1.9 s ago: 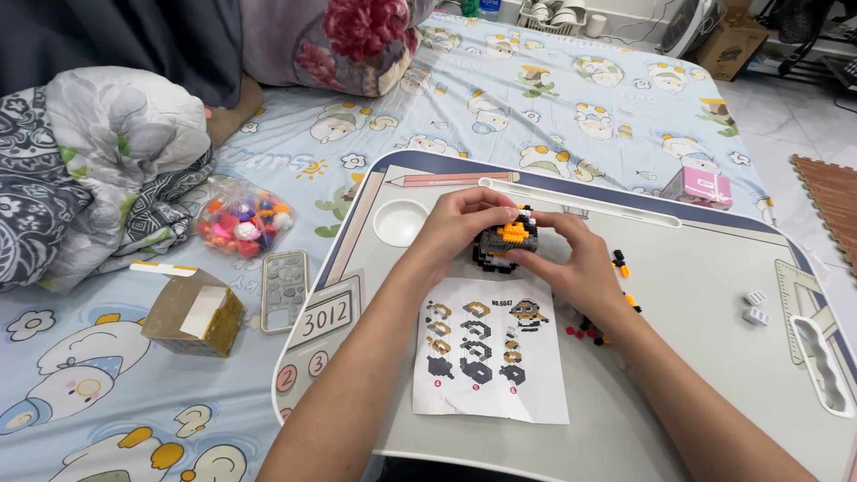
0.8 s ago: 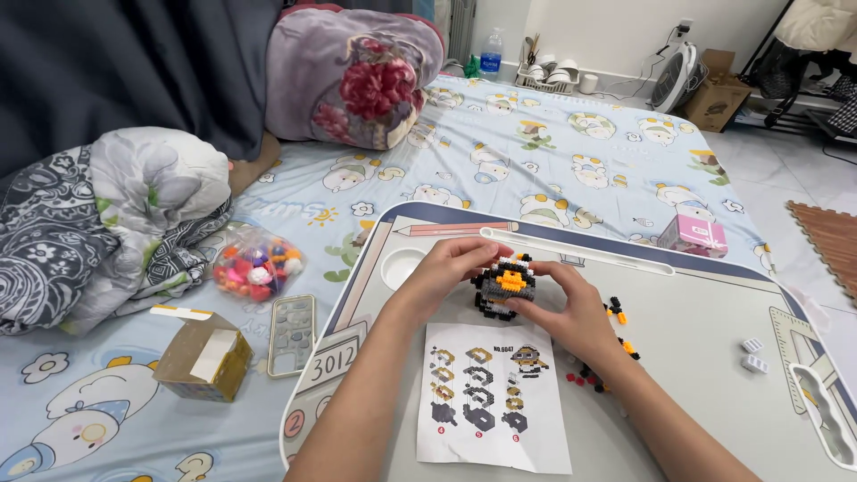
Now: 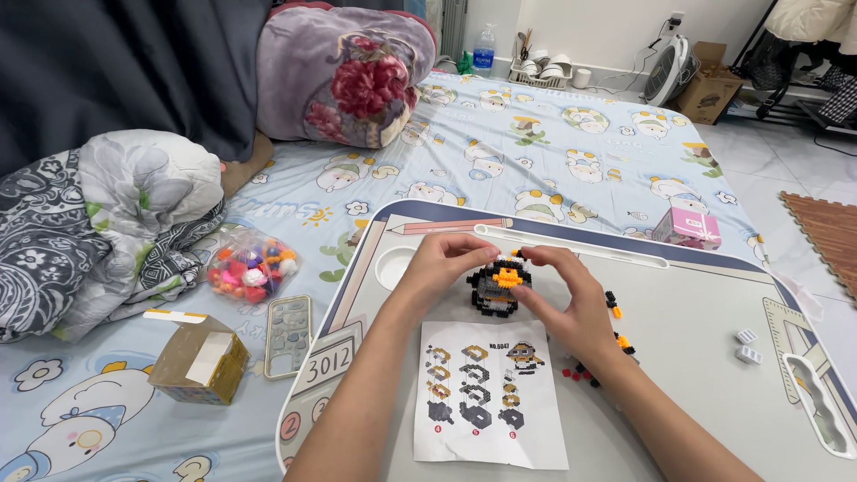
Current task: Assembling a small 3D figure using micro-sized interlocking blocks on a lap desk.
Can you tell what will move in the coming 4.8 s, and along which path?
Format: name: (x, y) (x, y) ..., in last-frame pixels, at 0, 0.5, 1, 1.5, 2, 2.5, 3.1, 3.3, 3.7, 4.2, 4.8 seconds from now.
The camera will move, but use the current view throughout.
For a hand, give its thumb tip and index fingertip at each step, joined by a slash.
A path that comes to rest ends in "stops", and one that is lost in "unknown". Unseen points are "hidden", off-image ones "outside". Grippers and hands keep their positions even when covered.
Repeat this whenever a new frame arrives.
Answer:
tiny black block: hidden hidden hidden hidden hidden hidden hidden (528, 241) (526, 248) (524, 264) (522, 263)
left hand: (497, 255)/(498, 251) (504, 260)/(503, 253) (502, 268)/(502, 265) (521, 314)/(519, 262) (527, 317)/(524, 276) (531, 317)/(524, 272) (528, 312)/(522, 267) (524, 306)/(518, 273) (523, 306)/(522, 268) (518, 261)/(519, 258) (517, 262)/(510, 270)
right hand: (513, 289)/(520, 252) (514, 292)/(518, 257) (515, 297)/(517, 266) (519, 293)/(523, 262) (530, 276)/(520, 265) (527, 276)/(520, 263) (528, 276)/(529, 271) (546, 252)/(528, 246) (546, 256)/(523, 246) (532, 275)/(529, 261) (527, 270)/(525, 263)

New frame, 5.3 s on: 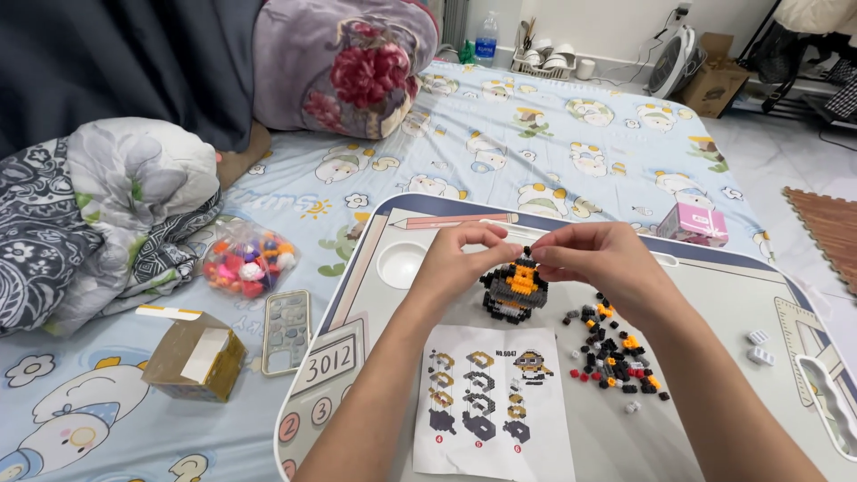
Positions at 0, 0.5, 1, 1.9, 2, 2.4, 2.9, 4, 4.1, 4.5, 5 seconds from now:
left hand: (522, 252)/(511, 260) (522, 265)/(504, 267) (519, 265)/(514, 260) (521, 264)/(516, 257) (524, 264)/(516, 259) (523, 274)/(518, 265) (525, 262)/(518, 262) (524, 263)/(521, 256) (523, 263)/(522, 255) (523, 264)/(520, 262) (530, 250)/(529, 254)
right hand: (536, 259)/(534, 253) (534, 267)/(537, 259) (537, 271)/(540, 261) (533, 266)/(522, 267) (534, 269)/(525, 269) (527, 273)/(522, 274) (533, 261)/(524, 269) (522, 268)/(517, 266) (522, 268)/(516, 266) (591, 309)/(585, 316) (584, 345)/(575, 337)

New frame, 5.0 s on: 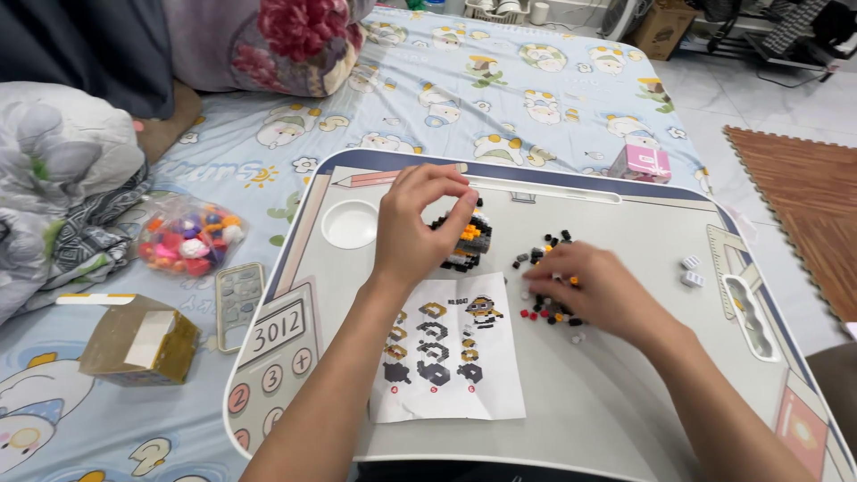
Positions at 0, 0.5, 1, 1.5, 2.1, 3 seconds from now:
left hand: (471, 195)/(470, 199) (525, 246)/(532, 245) (556, 346)/(564, 338) (540, 268)/(548, 265) (526, 261)/(532, 256) (546, 280)/(569, 249)
right hand: (533, 287)/(525, 281) (579, 344)/(573, 340) (595, 310)/(591, 305) (578, 288)/(578, 282) (567, 278)/(551, 272) (572, 277)/(561, 282)

